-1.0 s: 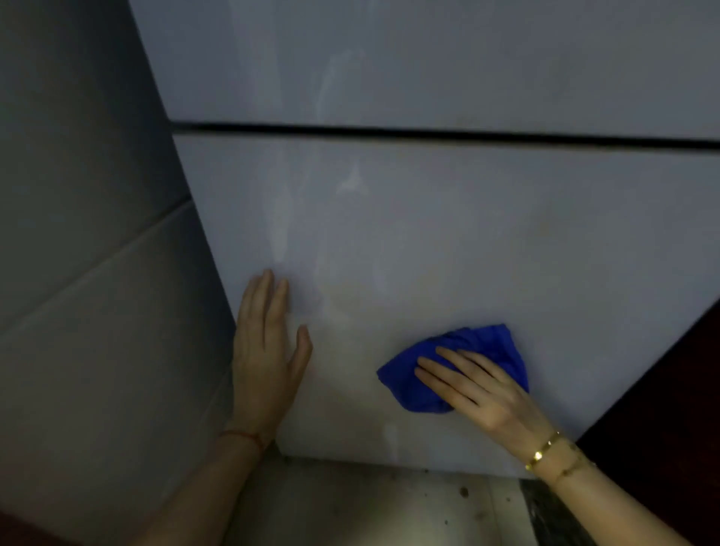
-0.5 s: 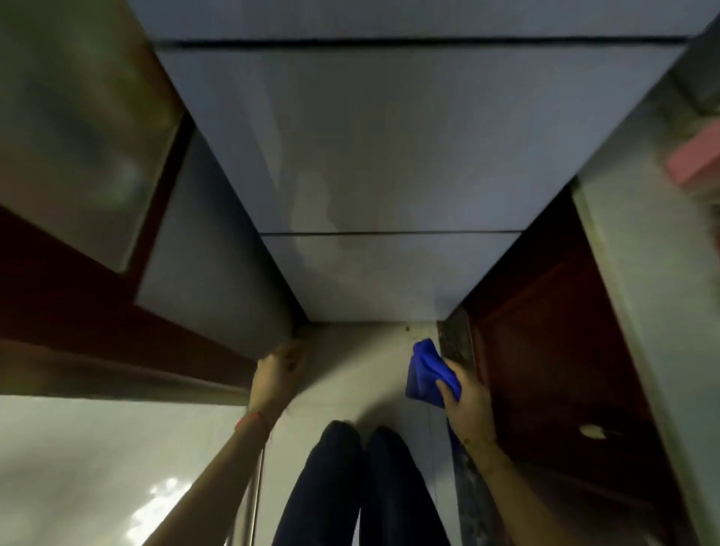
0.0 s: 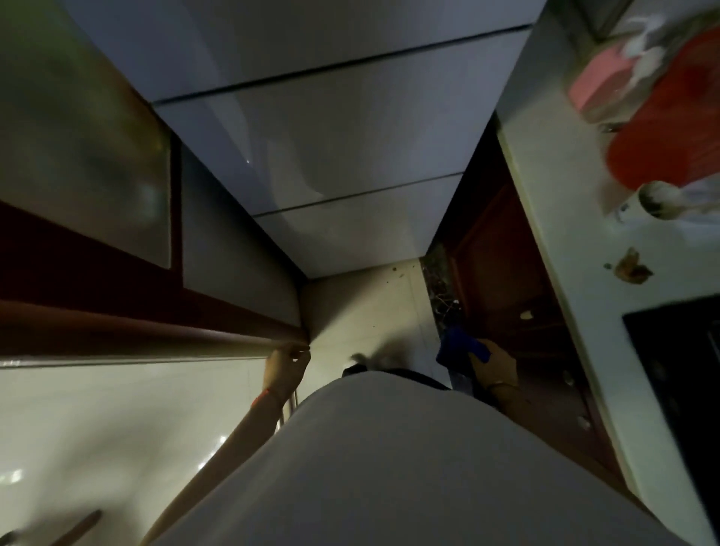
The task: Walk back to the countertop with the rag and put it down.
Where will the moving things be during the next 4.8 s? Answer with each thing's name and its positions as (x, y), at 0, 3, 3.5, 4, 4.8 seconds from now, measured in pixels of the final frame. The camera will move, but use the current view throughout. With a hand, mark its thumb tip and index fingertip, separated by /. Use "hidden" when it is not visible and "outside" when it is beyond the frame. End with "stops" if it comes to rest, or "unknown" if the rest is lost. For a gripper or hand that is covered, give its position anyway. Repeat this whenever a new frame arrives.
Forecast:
blue rag: (458, 349) outside outside outside hidden
right hand: (470, 351)/(472, 347) outside outside outside unknown

